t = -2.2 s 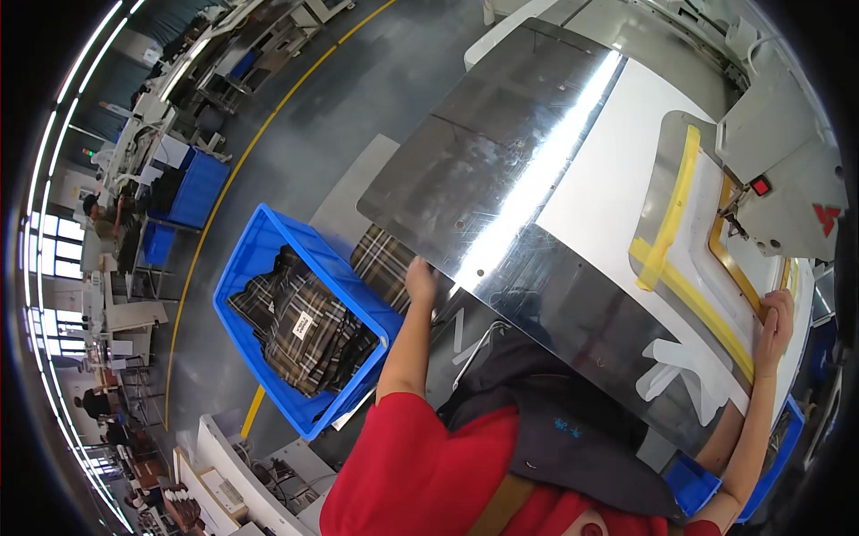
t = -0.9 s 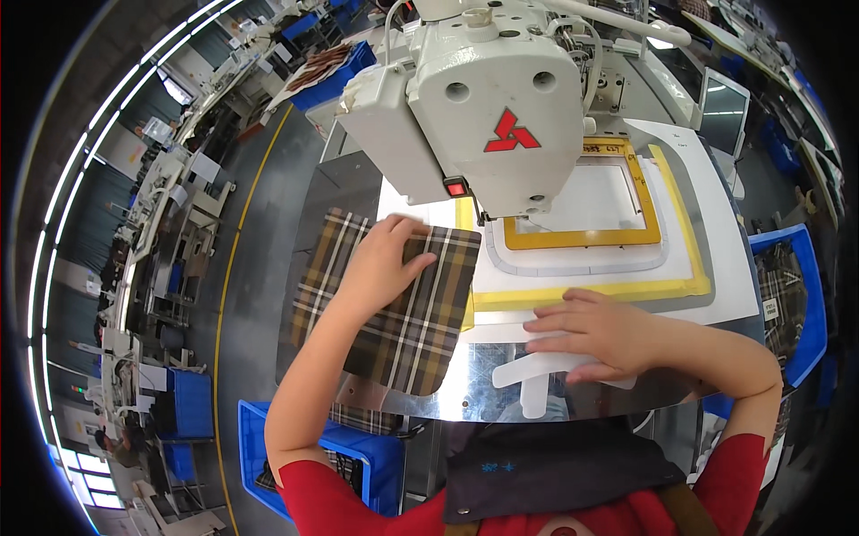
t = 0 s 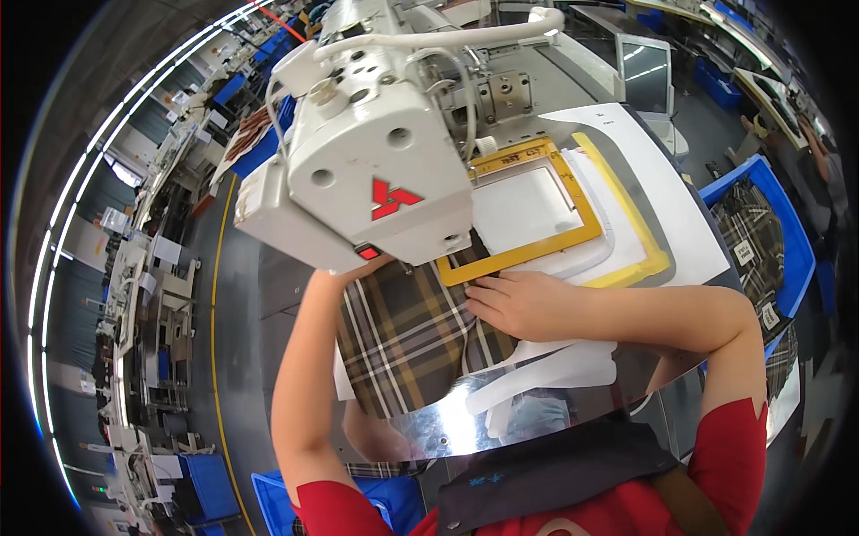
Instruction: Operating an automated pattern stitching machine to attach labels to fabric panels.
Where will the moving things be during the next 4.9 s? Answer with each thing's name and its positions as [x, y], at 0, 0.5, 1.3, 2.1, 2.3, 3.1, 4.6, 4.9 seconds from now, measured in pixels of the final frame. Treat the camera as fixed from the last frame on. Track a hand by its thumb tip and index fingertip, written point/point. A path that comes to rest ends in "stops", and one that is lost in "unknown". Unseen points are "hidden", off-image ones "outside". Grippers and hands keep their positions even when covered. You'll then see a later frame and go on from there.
plain plaid fabric panel: [419, 328] [516, 265] [513, 229] [517, 221] [515, 221] [504, 216] hidden hidden
plaid fabric panel with white label: [749, 247] [749, 247] [749, 247] [749, 247] [749, 247] [728, 248] [517, 224] [520, 224]
left hand: [394, 247]/[387, 220] [428, 218]/[421, 199] [402, 234]/[399, 218] [486, 343]/[476, 308] [488, 344]/[479, 308] [457, 335]/[456, 311] [432, 240]/[428, 209] [447, 246]/[451, 219]
right hand: [501, 317]/[473, 301] [612, 271]/[595, 260] [555, 132]/[554, 127] [593, 290]/[590, 272] [595, 290]/[593, 271] [742, 240]/[756, 229] [514, 242]/[502, 213] [482, 290]/[468, 273]

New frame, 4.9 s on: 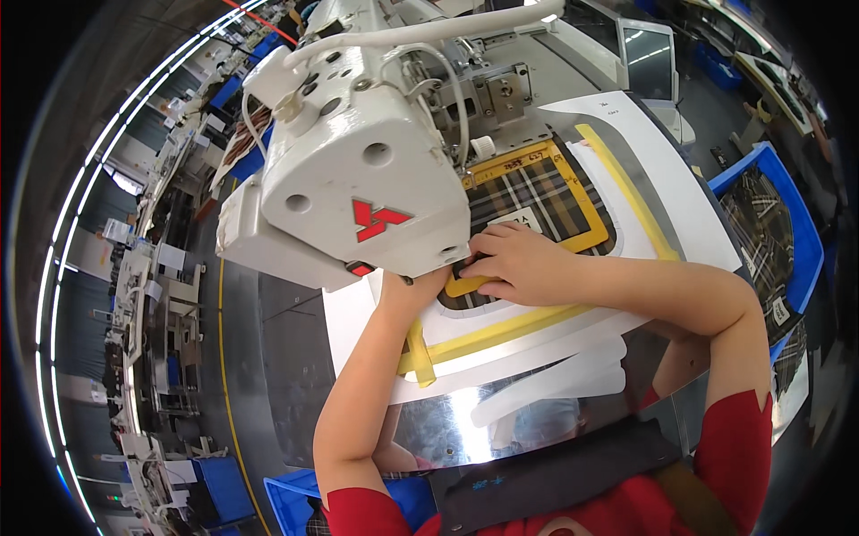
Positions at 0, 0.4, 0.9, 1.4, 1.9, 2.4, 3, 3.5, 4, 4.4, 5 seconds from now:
plaid fabric panel with white label: [521, 225] [513, 225] [508, 224] [511, 221] [513, 220] [511, 234] [524, 274] [533, 284] [529, 287] [524, 291] [518, 295]
left hand: [447, 248]/[449, 220] [443, 250]/[447, 220] [440, 249]/[447, 219] [439, 248]/[444, 220] [439, 242]/[446, 212] [435, 245]/[439, 215] [430, 271]/[430, 253] [434, 299]/[429, 278] [492, 338]/[492, 300] [487, 337]/[489, 299] [481, 338]/[482, 304]
right hand: [484, 294]/[469, 277] [487, 291]/[470, 277] [488, 290]/[478, 275] [489, 285]/[479, 273] [490, 282]/[484, 268] [484, 267]/[476, 255] [487, 275]/[473, 258] [538, 280]/[524, 255] [584, 258]/[575, 234] [583, 255]/[572, 234] [572, 263]/[565, 240]

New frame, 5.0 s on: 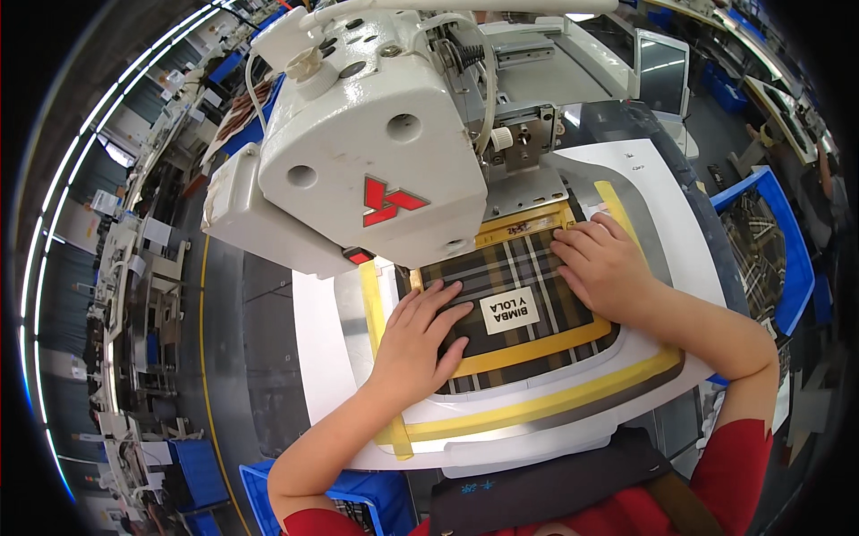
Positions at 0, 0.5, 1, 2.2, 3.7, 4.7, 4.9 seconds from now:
plaid fabric panel with white label: [505, 300] [501, 297] [500, 300] [472, 302] [404, 270] [399, 258] [423, 253]
bunch of white backing strips: [530, 446] [530, 446] [530, 446] [530, 446] [530, 446] [501, 388] [487, 402]
left hand: [463, 341]/[466, 306] [505, 322]/[504, 283] [538, 303]/[539, 265] [517, 356]/[520, 325] [456, 303]/[444, 262] [494, 411]/[517, 388] [493, 380]/[508, 360]
right hand: [563, 270]/[559, 246] [554, 276]/[552, 250] [557, 280]/[548, 255] [557, 345]/[546, 322] [496, 279]/[483, 261] [494, 276]/[486, 232] [529, 269]/[518, 224]

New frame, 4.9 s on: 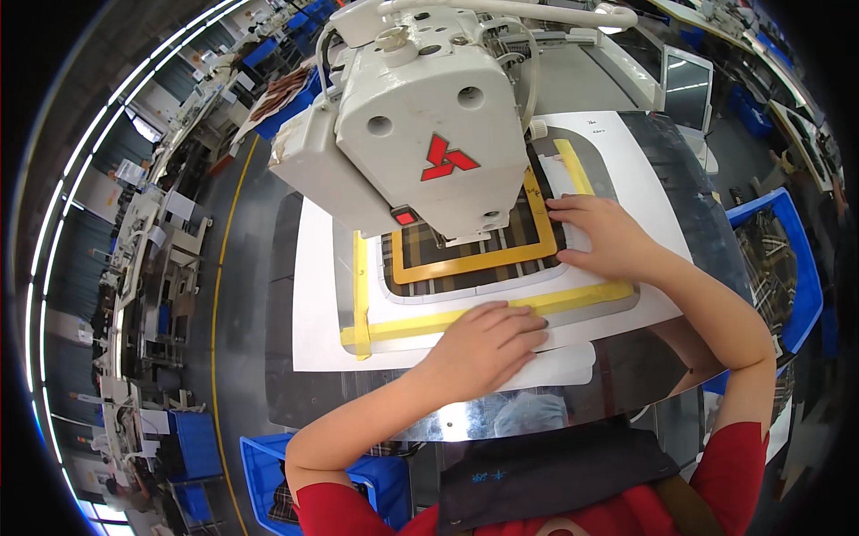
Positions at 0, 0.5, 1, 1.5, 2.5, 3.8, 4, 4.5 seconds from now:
plaid fabric panel with white label: [467, 234] [545, 218] [597, 210] [451, 220] hidden hidden hidden hidden
white backing strip: hidden hidden hidden [519, 366] [522, 366] [555, 342] [557, 320] [511, 301]
bunch of white backing strips: [526, 370] [526, 370] [526, 370] [526, 370] [516, 375] [574, 349] [550, 342] [550, 342]
left hand: [526, 355]/[543, 335] [509, 341]/[522, 330] [506, 328]/[516, 318] [406, 272]/[378, 246] [464, 377]/[453, 364] [511, 347]/[528, 328] [509, 331]/[507, 324] [501, 318]/[476, 318]
right hand: [564, 257]/[555, 216] [636, 246]/[620, 210] [679, 181]/[678, 183] [562, 304]/[564, 291] [576, 358]/[569, 342] [587, 345]/[584, 326] [600, 309]/[601, 300] [534, 298]/[541, 293]

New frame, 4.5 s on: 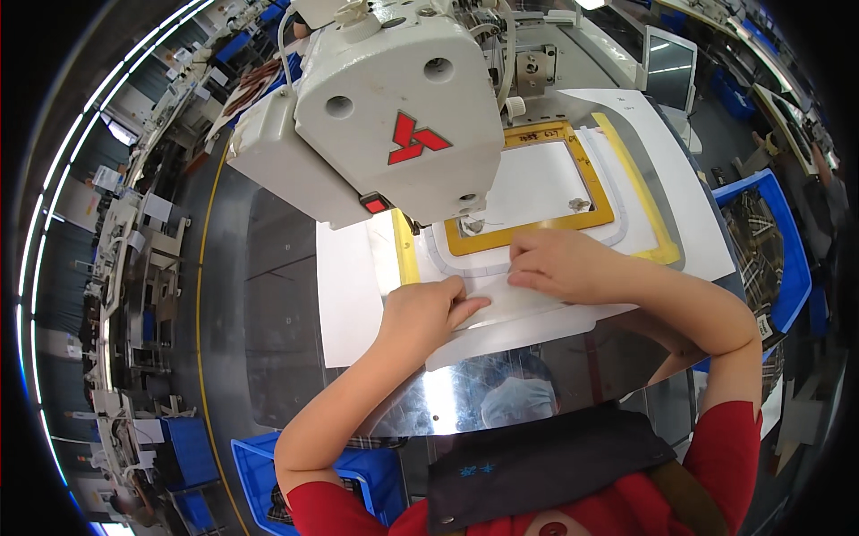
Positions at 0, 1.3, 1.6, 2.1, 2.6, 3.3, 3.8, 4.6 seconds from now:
white backing strip: [489, 287] [514, 217] [500, 213] [511, 212] [500, 214] hidden hidden hidden
bunch of white backing strips: [517, 330] [517, 330] [517, 330] [517, 330] [535, 334] [547, 329] [539, 342] [511, 370]
plain plaid fabric panel: hidden hidden hidden hidden hidden [344, 428] [345, 424] [242, 414]
left hand: [479, 305]/[453, 306] [493, 289]/[484, 240] [500, 284]/[488, 237] [499, 294]/[499, 256] [539, 370]/[565, 330] [280, 441]/[289, 427] [377, 396]/[367, 394] [236, 388]/[248, 387]
right hand: [512, 284]/[519, 278] [562, 212]/[589, 198] [509, 214]/[506, 194] [575, 179]/[577, 174] [517, 240]/[510, 223] [609, 244]/[593, 212] [577, 367]/[555, 350] [563, 382]/[534, 371]

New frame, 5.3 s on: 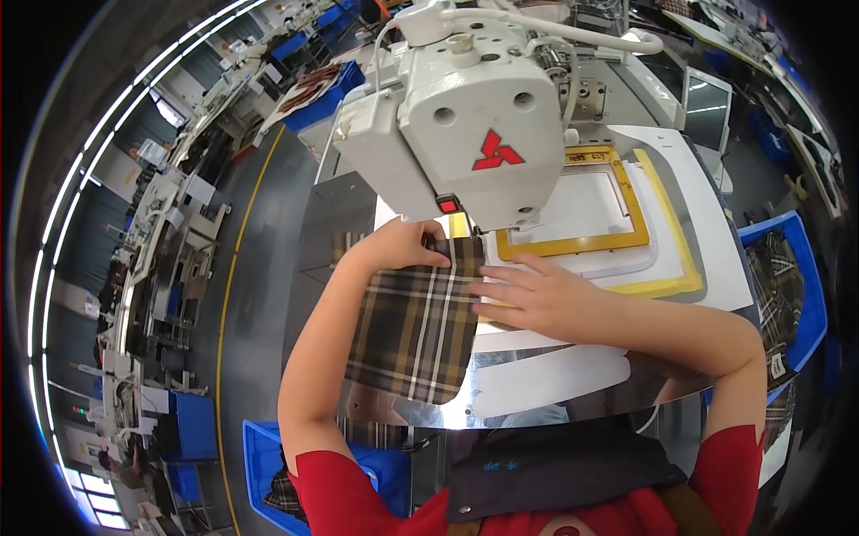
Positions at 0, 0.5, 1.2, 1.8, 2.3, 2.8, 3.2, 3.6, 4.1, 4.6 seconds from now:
plain plaid fabric panel: [409, 315] [449, 305] [557, 261] [565, 222] [577, 215] [574, 216] [577, 219] [573, 219] [564, 217] [564, 217]
plaid fabric panel with white label: [770, 281] [770, 281] [770, 281] [770, 281] [770, 281] [770, 281] [770, 281] [770, 281] [770, 281] [751, 299]
left hand: [440, 268]/[439, 243] [455, 219]/[448, 194] [465, 214]/[468, 196] [455, 190]/[459, 178] [529, 331]/[528, 285] [526, 329]/[525, 290] [527, 328]/[525, 290] [521, 328]/[516, 287] [499, 321]/[497, 287] [497, 313]/[496, 286]
right hand: [512, 318]/[485, 306] [527, 306]/[505, 287] [654, 225]/[646, 209] [617, 144]/[621, 132] [616, 308]/[616, 271] [618, 306]/[621, 273] [617, 312]/[624, 279] [611, 313]/[619, 281] [635, 287]/[637, 269] [765, 287]/[768, 284]

